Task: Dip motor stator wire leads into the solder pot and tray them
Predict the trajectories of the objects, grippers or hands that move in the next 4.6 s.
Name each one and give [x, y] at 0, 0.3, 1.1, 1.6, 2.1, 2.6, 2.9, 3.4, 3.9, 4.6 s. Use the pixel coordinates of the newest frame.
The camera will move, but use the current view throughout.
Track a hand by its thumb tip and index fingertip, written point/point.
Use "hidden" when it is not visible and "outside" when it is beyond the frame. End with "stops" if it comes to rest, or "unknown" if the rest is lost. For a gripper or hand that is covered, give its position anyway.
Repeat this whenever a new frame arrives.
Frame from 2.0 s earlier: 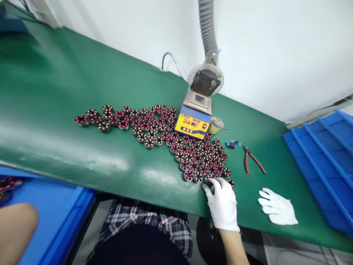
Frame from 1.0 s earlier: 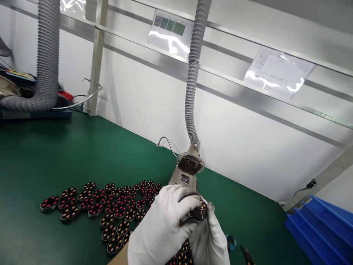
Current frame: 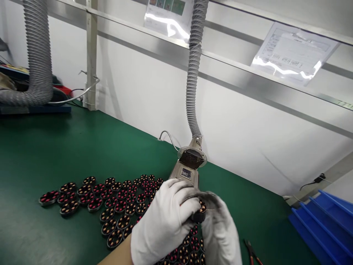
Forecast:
round black motor stator with copper windings: [199, 211] [197, 209] [191, 214] [198, 208] [193, 215] [195, 205] [187, 213] [196, 214] [193, 214] [190, 214]
left hand: [185, 208]/[202, 206] [195, 212]/[208, 209] [191, 195]/[192, 201] [188, 192]/[189, 190] [198, 199]/[194, 202] [189, 199]/[188, 198] [198, 198]/[199, 194] [197, 196]/[193, 191] [197, 198]/[195, 191] [183, 183]/[183, 173]

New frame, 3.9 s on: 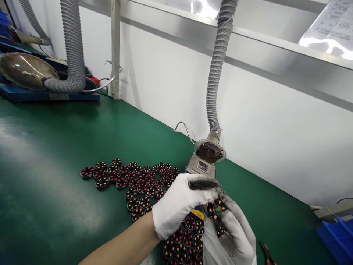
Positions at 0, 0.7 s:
left hand: [225, 194]/[220, 186] [209, 177]/[207, 166]
right hand: [212, 216]/[223, 216] [207, 212]/[220, 209]

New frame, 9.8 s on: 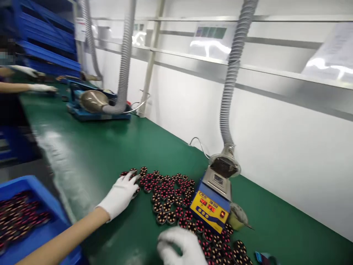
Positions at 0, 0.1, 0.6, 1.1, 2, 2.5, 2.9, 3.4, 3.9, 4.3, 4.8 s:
round black motor stator with copper windings: [135, 191] [148, 193] [257, 208] [239, 202] [238, 201] [234, 201] [235, 201] [230, 201] [229, 197] [234, 200] [230, 201]
left hand: [135, 189]/[140, 189] [149, 188]/[157, 187] [258, 216]/[247, 184] [238, 201]/[245, 191] [227, 195]/[241, 194] [227, 181]/[231, 184] [228, 187]/[231, 188] [230, 186]/[231, 192] [229, 183]/[228, 183] [226, 182]/[226, 182] [239, 193]/[236, 194]

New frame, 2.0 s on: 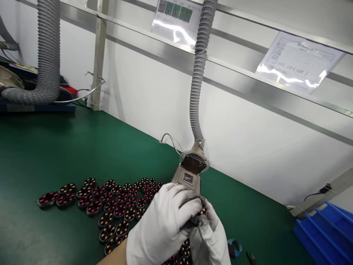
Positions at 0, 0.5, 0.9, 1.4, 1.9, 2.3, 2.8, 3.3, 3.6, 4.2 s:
round black motor stator with copper windings: [199, 213] [195, 215] [197, 212] [190, 217] [191, 210] [196, 212] [191, 216] [193, 215] [199, 215] [198, 218]
left hand: [187, 210]/[202, 206] [186, 193]/[191, 196] [188, 199]/[191, 201] [190, 200]/[190, 208] [188, 196]/[187, 197] [185, 194]/[186, 194] [199, 208]/[197, 208] [188, 201]/[188, 199] [186, 213]/[193, 203] [188, 212]/[194, 207]
right hand: [201, 216]/[198, 200] [203, 213]/[194, 199] [205, 212]/[197, 200] [197, 213]/[196, 202] [200, 209]/[191, 197] [207, 211]/[196, 200] [201, 210]/[193, 203] [203, 212]/[194, 200] [208, 212]/[197, 200] [208, 215]/[198, 200]

